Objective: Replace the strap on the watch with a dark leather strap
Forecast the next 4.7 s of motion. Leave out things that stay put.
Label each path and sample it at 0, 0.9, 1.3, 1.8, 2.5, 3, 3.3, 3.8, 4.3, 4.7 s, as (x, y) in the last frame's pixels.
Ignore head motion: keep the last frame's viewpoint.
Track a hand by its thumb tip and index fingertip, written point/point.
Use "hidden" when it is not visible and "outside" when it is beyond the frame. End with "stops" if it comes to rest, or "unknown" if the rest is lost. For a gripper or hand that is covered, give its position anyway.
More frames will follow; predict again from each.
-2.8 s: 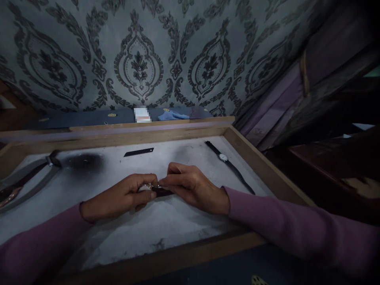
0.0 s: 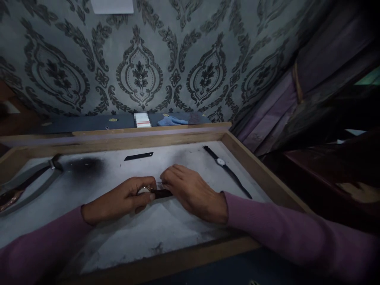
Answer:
thin metal pin tool: (161, 183) (161, 190) stops
right hand: (167, 182)/(168, 190) (164, 190)/(167, 195) (163, 192)/(165, 196) (162, 193)/(158, 198) (163, 193)/(165, 203) (166, 192)/(166, 205) (167, 191)/(165, 204) (165, 192)/(163, 201) (163, 192)/(166, 203) (163, 191)/(160, 197)

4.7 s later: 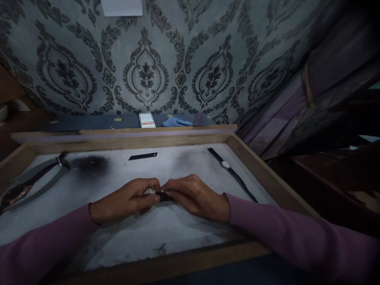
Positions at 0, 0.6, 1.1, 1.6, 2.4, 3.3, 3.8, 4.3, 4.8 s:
thin metal pin tool: (163, 191) (163, 191) (162, 189) (162, 189) (160, 190) (168, 184) (174, 187) (170, 178) (167, 180)
left hand: (164, 197)/(161, 203) (167, 197)/(156, 200) (167, 197)/(158, 199) (166, 197)/(159, 202) (163, 198)/(156, 205) (163, 191)/(158, 197) (161, 199)/(158, 198) (166, 204)/(154, 200) (162, 203)/(150, 199)
right hand: (167, 191)/(164, 197) (169, 191)/(170, 201) (168, 192)/(168, 201) (170, 191)/(174, 205) (169, 192)/(165, 198) (171, 187)/(161, 187) (167, 192)/(162, 194) (164, 189)/(160, 195) (162, 190)/(157, 198)

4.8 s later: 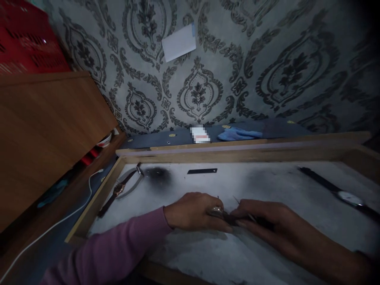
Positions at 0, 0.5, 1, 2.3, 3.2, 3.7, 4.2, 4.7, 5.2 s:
thin metal pin tool: (243, 207) (245, 214) (237, 216) (235, 217) stops
left hand: (239, 234)/(220, 225) (236, 229)/(225, 230) (236, 229)/(226, 231) (234, 227)/(228, 232) stops
right hand: (238, 218)/(232, 226) (238, 223)/(234, 226) (242, 219)/(233, 221) (241, 221)/(227, 219) stops

